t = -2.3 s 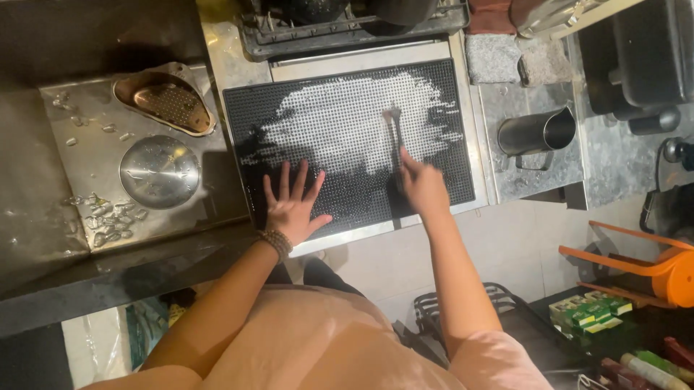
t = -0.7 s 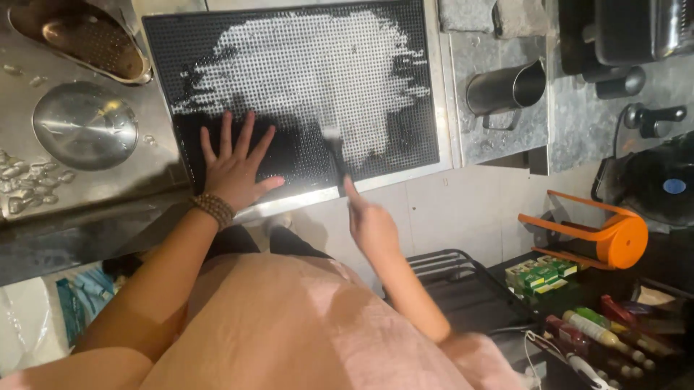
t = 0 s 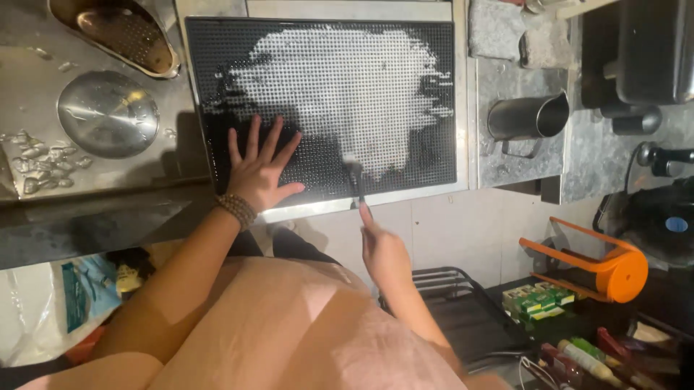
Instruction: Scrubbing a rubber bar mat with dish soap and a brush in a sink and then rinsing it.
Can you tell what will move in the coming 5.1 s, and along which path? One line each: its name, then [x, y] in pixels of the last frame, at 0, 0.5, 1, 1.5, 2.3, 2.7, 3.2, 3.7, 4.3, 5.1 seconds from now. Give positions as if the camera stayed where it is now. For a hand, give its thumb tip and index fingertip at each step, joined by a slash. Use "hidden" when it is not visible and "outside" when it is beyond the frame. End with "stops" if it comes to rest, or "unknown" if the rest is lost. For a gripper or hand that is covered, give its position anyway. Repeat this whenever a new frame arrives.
black scrub brush: [361, 199] [347, 108] [334, 120] [344, 219] [328, 218] [337, 237] [317, 171] [301, 138] [290, 129] [281, 228]
left hand: [303, 187]/[299, 132] [301, 191]/[298, 137] [300, 190]/[297, 135] [301, 190]/[296, 136] [267, 93]/[268, 72] [254, 56]/[268, 35] [249, 52]/[261, 27] [245, 54]/[259, 27] [249, 62]/[261, 32] [242, 51]/[249, 25]
right hand: [364, 232]/[361, 206] [351, 136]/[349, 112] [336, 150]/[335, 125] [350, 250]/[345, 221] [320, 249]/[337, 209] [339, 267]/[331, 270] [323, 197]/[320, 222] [306, 157]/[309, 193] [294, 154]/[300, 190] [291, 251]/[302, 269]

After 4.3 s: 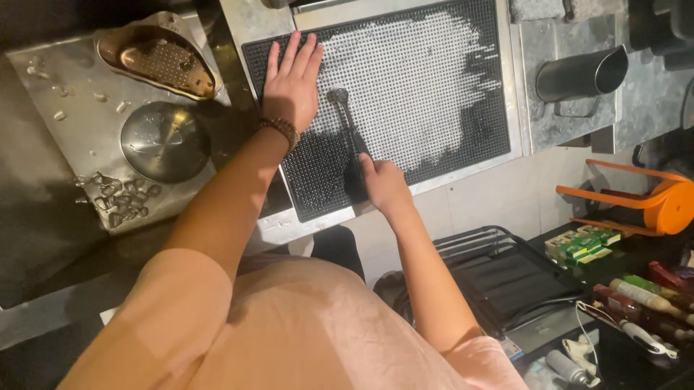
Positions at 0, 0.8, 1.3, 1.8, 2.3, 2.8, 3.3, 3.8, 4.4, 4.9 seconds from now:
black scrub brush: [354, 134] [358, 224] [363, 227] [419, 202] [399, 202] [407, 187] [379, 212] [356, 236] [390, 188] [394, 178]
left hand: [308, 80]/[317, 49] [300, 70]/[304, 44] [300, 65]/[308, 39] [300, 67]/[307, 38] [304, 61]/[309, 34] stops
right hand: [363, 158]/[369, 188] [373, 245]/[381, 257] [376, 246]/[380, 260] [415, 226]/[414, 252] [403, 224]/[399, 244] [412, 207]/[408, 230] [391, 232]/[391, 246] [372, 247]/[376, 264] [403, 207]/[402, 226] [405, 197]/[403, 215]

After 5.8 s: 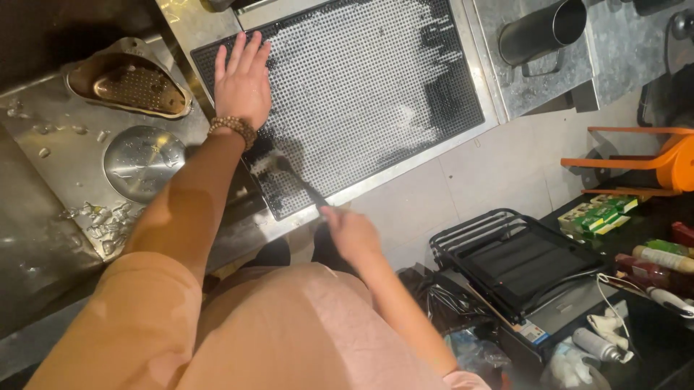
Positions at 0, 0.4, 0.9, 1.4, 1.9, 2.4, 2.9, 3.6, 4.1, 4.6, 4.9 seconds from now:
black scrub brush: [309, 190] [311, 185] [358, 181] [282, 124] [272, 135] [269, 140] [370, 117] [297, 128] [302, 100] [356, 62] [340, 74]
left hand: [265, 71]/[266, 44] [265, 69]/[267, 44] [276, 222]/[284, 209] [302, 242]/[302, 208] [306, 251]/[301, 213] [300, 252]/[302, 213] [298, 248]/[300, 206] [335, 209]/[333, 175] stops
right hand: [325, 208]/[331, 215] [322, 207]/[330, 221] [368, 201]/[371, 216] [302, 150]/[320, 168] [289, 152]/[310, 169] [291, 155]/[314, 169] [386, 131]/[400, 154] [320, 170]/[322, 133] [320, 153]/[311, 110] [366, 103]/[360, 70] [360, 117]/[348, 82]

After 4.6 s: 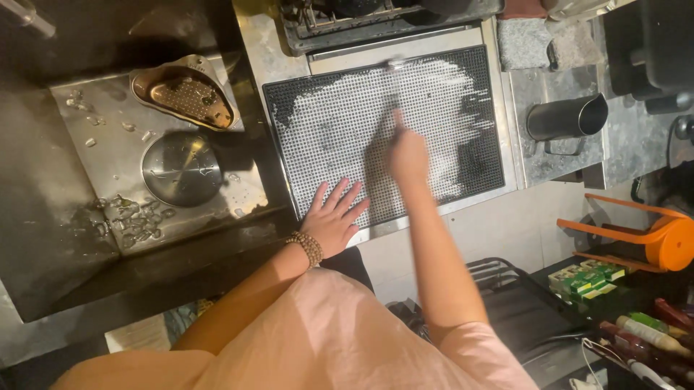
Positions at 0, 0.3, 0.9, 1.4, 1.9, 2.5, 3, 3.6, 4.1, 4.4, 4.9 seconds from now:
black scrub brush: [395, 103] [380, 111] [377, 110] [347, 121] [316, 171] [298, 125] [441, 205] [415, 242] [453, 236] [430, 231] [408, 232]
left hand: [355, 228]/[366, 199] [354, 229]/[365, 202] [354, 227]/[362, 202] [352, 226]/[359, 201] [356, 227]/[362, 196] [354, 219]/[362, 197] [353, 229]/[364, 199] [353, 165]/[349, 139] stops
right hand: [399, 139]/[397, 110] [392, 151]/[386, 119] [384, 139]/[382, 116] [355, 161]/[352, 132] [329, 209]/[319, 181] [314, 169]/[306, 135] [436, 238]/[438, 214] [430, 278]/[423, 254] [466, 263]/[460, 240] [454, 265]/[446, 234] [432, 262]/[419, 234]

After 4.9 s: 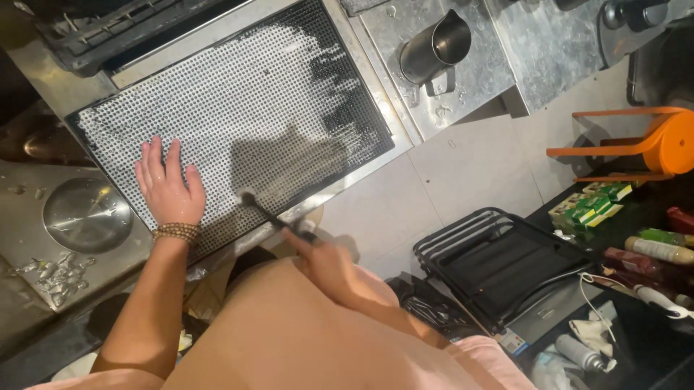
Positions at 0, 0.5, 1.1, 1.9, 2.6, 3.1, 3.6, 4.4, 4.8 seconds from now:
black scrub brush: [280, 224] [295, 204] [353, 141] [385, 176] [372, 173] [340, 141] [302, 77] [345, 161] [336, 78]
left hand: [192, 168]/[176, 143] [193, 166]/[178, 142] [201, 165]/[175, 139] [209, 160]/[169, 129] [214, 164]/[176, 134] [214, 165]/[178, 136] stops
right hand: [317, 250]/[294, 224] [326, 237]/[307, 209] [367, 170]/[357, 149] [399, 209]/[391, 188] [382, 199]/[374, 177] [357, 172]/[345, 149] [320, 111]/[308, 88] [360, 190]/[351, 169] [346, 105]/[338, 84]

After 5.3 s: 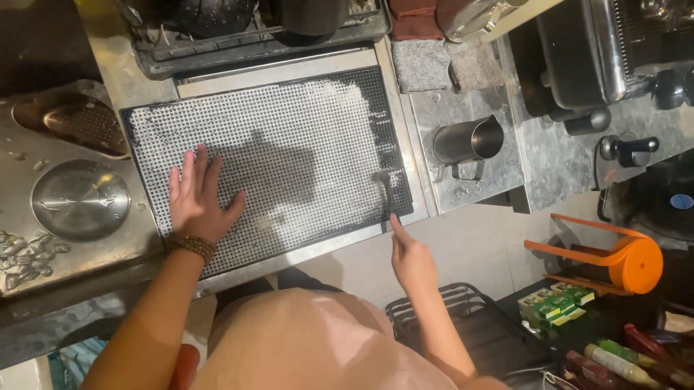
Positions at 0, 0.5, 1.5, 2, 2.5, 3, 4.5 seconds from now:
black scrub brush: [390, 210] [402, 228] [383, 128] [406, 226] [406, 214] [391, 135] [368, 230]
left hand: [243, 193]/[218, 159] [244, 195]/[220, 159] [246, 198]/[224, 163] [243, 197]/[218, 163] [246, 202]/[223, 167] [243, 204]/[220, 168] [210, 197]/[189, 160]
right hand: [394, 240]/[392, 218] [405, 260]/[402, 238] [385, 152]/[382, 135] [408, 256]/[406, 234] [408, 243]/[406, 222] [397, 160]/[393, 142] [362, 260]/[369, 238]

